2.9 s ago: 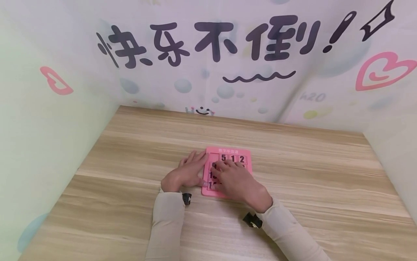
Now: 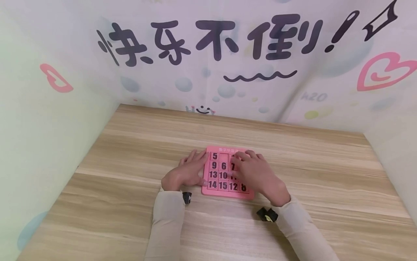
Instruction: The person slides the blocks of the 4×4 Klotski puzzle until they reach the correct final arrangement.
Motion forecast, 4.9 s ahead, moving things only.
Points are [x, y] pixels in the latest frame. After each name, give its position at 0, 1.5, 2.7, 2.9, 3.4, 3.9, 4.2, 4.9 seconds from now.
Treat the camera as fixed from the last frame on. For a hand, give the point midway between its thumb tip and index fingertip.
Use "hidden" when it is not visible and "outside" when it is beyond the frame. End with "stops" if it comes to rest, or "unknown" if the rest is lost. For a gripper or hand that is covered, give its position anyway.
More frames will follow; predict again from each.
pink number 1 tile: [233, 157] [225, 157] stops
pink number 2 tile: [242, 158] [242, 158] [242, 158] [242, 158] [242, 158] [238, 158] [236, 158] [234, 158]
right hand: [228, 166] [222, 170] [236, 166] [238, 168] [237, 169] [235, 169] [233, 169] [229, 169]

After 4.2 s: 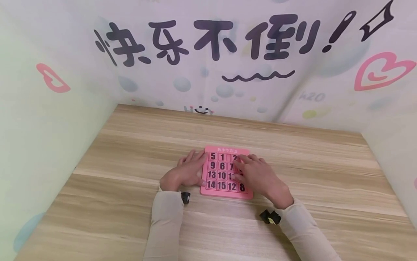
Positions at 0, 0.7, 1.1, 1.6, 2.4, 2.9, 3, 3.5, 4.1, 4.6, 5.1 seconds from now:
pink number 3 tile: hidden hidden hidden [241, 167] [241, 163] [241, 159] stops
right hand: [231, 169] [228, 169] [230, 170] [236, 181] [236, 174] [235, 172] [235, 172] [235, 170] [236, 185] stops

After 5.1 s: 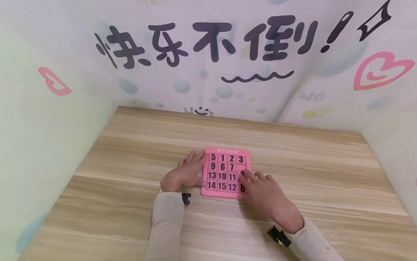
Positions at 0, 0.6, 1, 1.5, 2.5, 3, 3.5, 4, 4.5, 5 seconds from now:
pink number 8 tile: [242, 188] [242, 188] [242, 188] [242, 188] [242, 187] [243, 185] [242, 180] stops
right hand: [238, 185] [237, 181] [238, 179] [238, 182] [238, 199] [237, 197] [237, 193] [237, 190] [233, 192] [227, 200]

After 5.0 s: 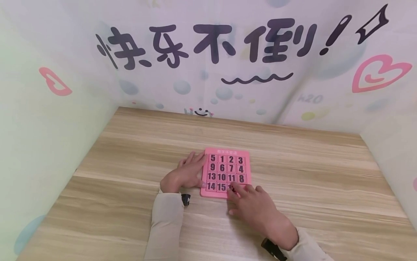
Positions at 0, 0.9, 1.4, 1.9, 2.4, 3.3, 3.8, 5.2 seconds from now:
pink number 12 tile: [233, 188] [239, 189] [241, 189] [242, 189] hidden hidden [243, 188] [243, 188]
right hand: [226, 201] [234, 201] [236, 201] [236, 201] [218, 200] [221, 201] [225, 201] [211, 202]

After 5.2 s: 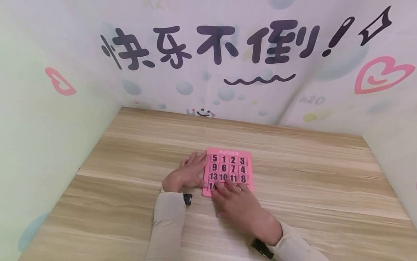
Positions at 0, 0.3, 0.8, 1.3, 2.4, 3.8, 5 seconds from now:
right hand: [213, 202] [211, 200] [212, 200] [213, 201] [216, 200] [212, 189] [210, 190]

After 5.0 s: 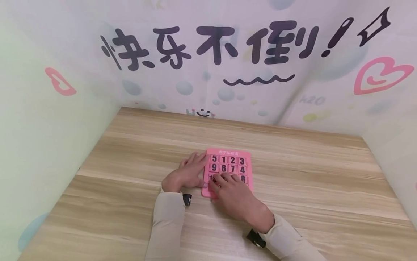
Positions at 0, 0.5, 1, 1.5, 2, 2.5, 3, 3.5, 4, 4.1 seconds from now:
pink number 13 tile: [213, 178] [213, 182] [212, 184] stops
right hand: [209, 190] [209, 193] [209, 196] [208, 198] [209, 199] [211, 183] stops

